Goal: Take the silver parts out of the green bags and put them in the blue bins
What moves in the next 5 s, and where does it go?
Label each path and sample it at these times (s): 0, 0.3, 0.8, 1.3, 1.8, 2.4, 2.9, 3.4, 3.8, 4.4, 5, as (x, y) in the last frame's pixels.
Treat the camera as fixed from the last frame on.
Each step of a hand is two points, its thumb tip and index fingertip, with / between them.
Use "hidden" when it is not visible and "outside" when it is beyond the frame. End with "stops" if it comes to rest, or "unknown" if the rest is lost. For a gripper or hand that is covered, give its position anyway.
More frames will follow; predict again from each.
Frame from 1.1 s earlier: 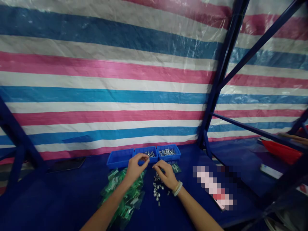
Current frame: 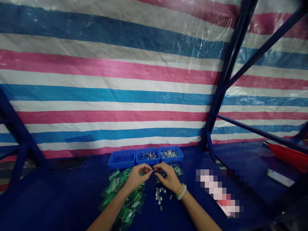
small silver screw: (153, 171) (154, 173) (151, 156) hidden hidden hidden hidden hidden hidden hidden hidden
small silver screw: hidden hidden hidden hidden hidden hidden hidden hidden (157, 180) (154, 170) (156, 168)
left hand: (152, 173)/(153, 171) (155, 176)/(155, 171) (151, 158)/(152, 154) (157, 189)/(161, 190) (154, 171)/(156, 170) (155, 175)/(154, 171) (154, 168)/(153, 167) (154, 180)/(157, 177) (154, 180)/(157, 181) (155, 170)/(154, 170) (156, 168)/(156, 167)
right hand: (156, 173)/(153, 169) (156, 173)/(155, 174) (158, 170)/(156, 174) (165, 163)/(161, 165) (162, 167)/(158, 165) (157, 172)/(154, 172) (157, 171)/(155, 175) (164, 165)/(160, 168) (163, 165)/(160, 168) (157, 171)/(155, 172) (159, 170)/(156, 174)

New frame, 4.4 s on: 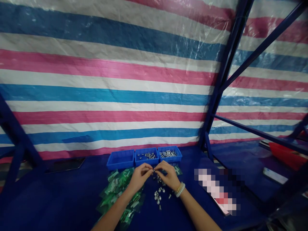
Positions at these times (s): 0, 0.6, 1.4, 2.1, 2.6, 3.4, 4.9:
small silver screw: hidden hidden (155, 175) (154, 170) (149, 152) hidden hidden
left hand: (154, 170)/(153, 170) (155, 168)/(155, 167) (154, 175)/(154, 175) (155, 173)/(153, 169) (148, 155)/(150, 152) (153, 173)/(156, 173) (155, 171)/(154, 169)
right hand: (156, 171)/(154, 172) (158, 170)/(155, 174) (160, 169)/(157, 167) (157, 169)/(156, 171) (160, 165)/(156, 168) (162, 164)/(158, 166) (157, 170)/(155, 174)

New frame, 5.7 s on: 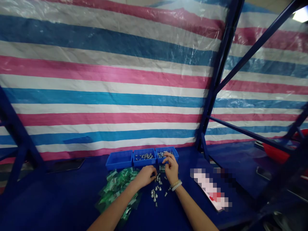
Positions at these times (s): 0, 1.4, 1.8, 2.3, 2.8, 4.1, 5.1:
small silver screw: (156, 176) (151, 169) (148, 154) hidden hidden hidden hidden
left hand: (154, 178)/(157, 177) (150, 171)/(149, 171) (147, 156)/(148, 155) (155, 183)/(157, 182) (149, 172)/(147, 172) (152, 187)/(155, 183) (149, 171)/(148, 166)
right hand: (168, 166)/(163, 164) (152, 170)/(150, 174) (155, 167)/(150, 166) (160, 162)/(156, 163) (150, 172)/(147, 171) (165, 168)/(157, 167) (154, 169)/(150, 169)

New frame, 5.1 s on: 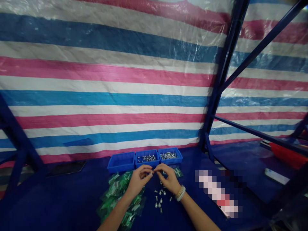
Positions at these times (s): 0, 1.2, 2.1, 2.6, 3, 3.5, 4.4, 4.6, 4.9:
pile of green plastic bags: (121, 200) (121, 200) (121, 200) (121, 200) (121, 200) (121, 200) (128, 204) (132, 202) (132, 199)
small silver screw: (153, 172) (151, 164) hidden hidden hidden hidden hidden hidden hidden
small silver screw: hidden hidden (155, 186) (152, 176) (154, 176) (148, 153) hidden hidden hidden
left hand: (152, 175)/(152, 169) (151, 164)/(153, 163) (152, 189)/(156, 187) (152, 177)/(152, 175) (154, 178)/(152, 176) (148, 155)/(148, 152) (132, 220)/(137, 189) (133, 205)/(140, 184) (151, 204)/(152, 194)
right hand: (158, 172)/(154, 172) (158, 174)/(153, 174) (162, 173)/(155, 171) (155, 176)/(152, 176) (155, 174)/(155, 176) (162, 168)/(157, 168) (168, 165)/(164, 164) stops

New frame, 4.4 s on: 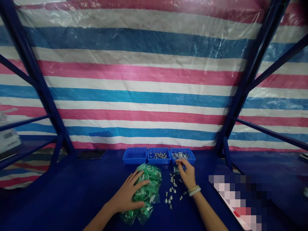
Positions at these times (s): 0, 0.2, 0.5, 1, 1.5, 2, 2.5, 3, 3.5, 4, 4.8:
pile of green plastic bags: (141, 192) (144, 191) (144, 189) (143, 186) stops
small silver screw: hidden hidden hidden (166, 179) (162, 170) (165, 173) hidden hidden hidden hidden hidden
left hand: (144, 207)/(149, 181) (145, 194)/(152, 177) (162, 196)/(163, 187) (163, 182)/(166, 182) (162, 172)/(162, 170) (164, 175)/(164, 174) (157, 150)/(158, 145) (143, 155)/(147, 154) (147, 156)/(151, 153) (154, 161)/(158, 159) (166, 169)/(164, 169)
right hand: (180, 163)/(176, 162) (180, 163)/(176, 162) (181, 163)/(176, 161) (178, 163)/(174, 162) (166, 172)/(162, 171) (167, 172)/(165, 175) (177, 164)/(172, 161) (182, 170)/(174, 163) (169, 172)/(168, 173) (170, 174)/(167, 175) (167, 168)/(165, 169)

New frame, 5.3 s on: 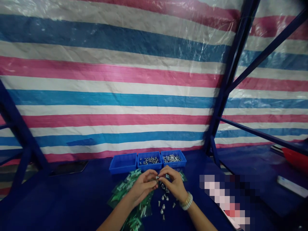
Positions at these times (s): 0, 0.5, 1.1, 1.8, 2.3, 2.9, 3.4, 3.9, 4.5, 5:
small silver screw: hidden hidden hidden (156, 174) (155, 178) (152, 165) hidden hidden hidden hidden
left hand: (158, 183)/(157, 176) (158, 176)/(156, 176) (159, 180)/(163, 176) (156, 175)/(156, 173) (157, 182)/(155, 178) (152, 165)/(152, 164) (160, 187)/(163, 183) (156, 177)/(156, 176) stops
right hand: (160, 178)/(159, 178) (160, 175)/(158, 180) (168, 166)/(165, 170) (162, 173)/(160, 171) (158, 178)/(156, 179) (159, 177)/(156, 180) (173, 173)/(165, 167) (169, 178)/(161, 171) (159, 178)/(156, 178) (158, 179)/(156, 181)

